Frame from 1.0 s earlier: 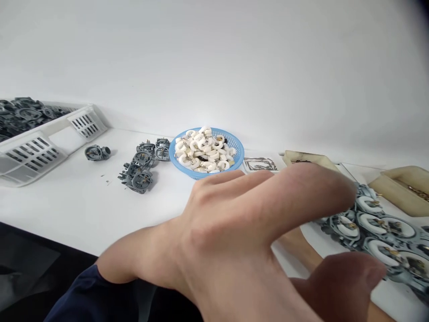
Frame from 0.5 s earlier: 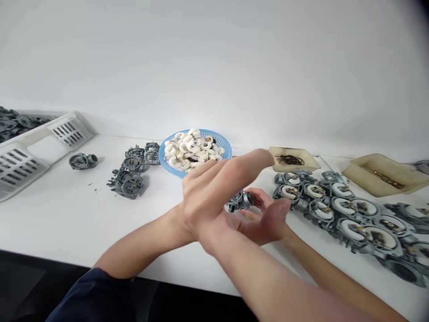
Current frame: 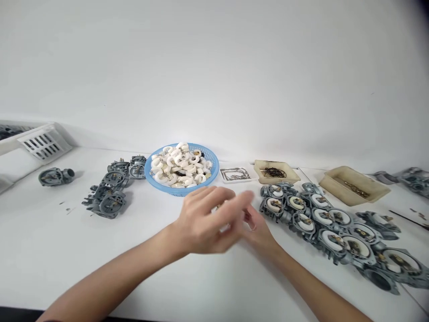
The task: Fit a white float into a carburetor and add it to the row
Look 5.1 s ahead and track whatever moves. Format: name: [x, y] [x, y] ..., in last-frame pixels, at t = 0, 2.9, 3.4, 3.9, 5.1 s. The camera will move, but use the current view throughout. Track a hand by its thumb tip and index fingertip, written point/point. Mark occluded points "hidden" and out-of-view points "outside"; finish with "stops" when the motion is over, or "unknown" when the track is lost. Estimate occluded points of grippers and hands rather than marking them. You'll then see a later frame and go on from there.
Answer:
gray metal carburetor body: hidden [215, 222] [215, 222] [202, 224] [213, 219]
left hand: [233, 214]/[257, 203] [219, 237]/[218, 214] [219, 238]/[218, 215] unknown

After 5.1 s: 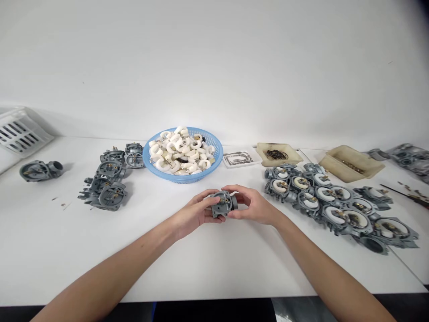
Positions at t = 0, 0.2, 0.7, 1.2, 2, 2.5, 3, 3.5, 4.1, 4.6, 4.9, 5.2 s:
white horseshoe-shaped float: hidden hidden hidden [203, 157] [223, 200] stops
right hand: [228, 216]/[221, 190] [226, 213]/[218, 188] [187, 142]/[177, 140] [205, 161]/[205, 156] [225, 210]/[222, 194] [224, 210]/[222, 188] stops

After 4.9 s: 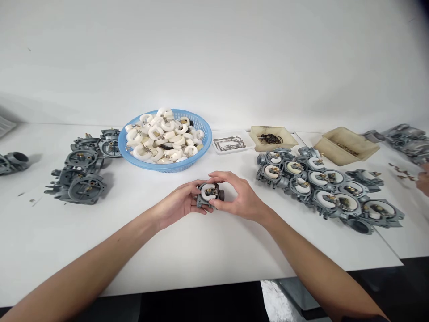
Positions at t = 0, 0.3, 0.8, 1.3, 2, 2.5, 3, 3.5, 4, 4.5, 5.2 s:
thin metal hinge pin: hidden hidden hidden hidden hidden hidden hidden [233, 138] [219, 183] [219, 187] [220, 189]
right hand: [212, 202]/[209, 175] [212, 202]/[208, 175] [212, 202]/[208, 177] [212, 202]/[209, 175] [233, 154]/[232, 149] [232, 141]/[233, 136] unknown

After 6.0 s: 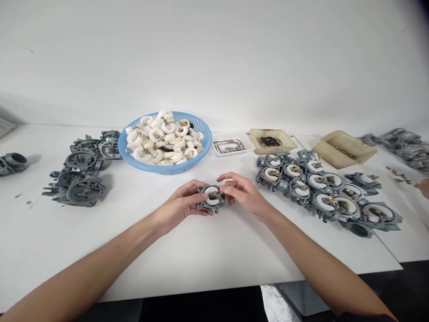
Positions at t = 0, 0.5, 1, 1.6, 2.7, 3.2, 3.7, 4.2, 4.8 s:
right hand: [220, 186]/[217, 184] [225, 183]/[217, 180] [223, 188]/[215, 179] [224, 186]/[216, 181] [221, 192]/[216, 183] [222, 190]/[217, 184] [218, 200]/[214, 188] [218, 199]/[216, 181] [219, 203]/[217, 188]

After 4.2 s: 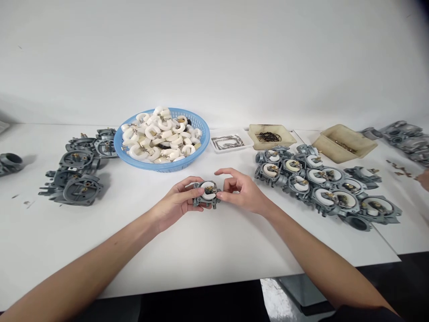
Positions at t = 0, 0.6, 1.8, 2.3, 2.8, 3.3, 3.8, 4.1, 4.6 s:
right hand: [216, 195]/[214, 178] [217, 200]/[215, 185] [219, 202]/[216, 183] [218, 199]/[216, 179] [218, 198]/[215, 180] [217, 201]/[214, 177] [218, 186]/[218, 187] [217, 195]/[214, 185] [220, 196]/[213, 186]

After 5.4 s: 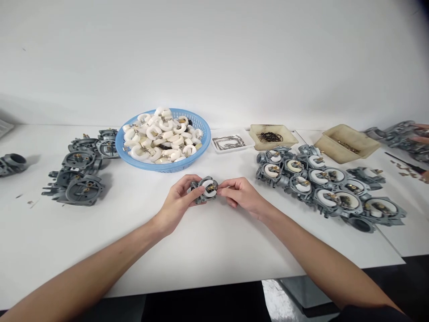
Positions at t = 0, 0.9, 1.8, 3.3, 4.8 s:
right hand: [217, 191]/[216, 195] [218, 202]/[213, 189] stops

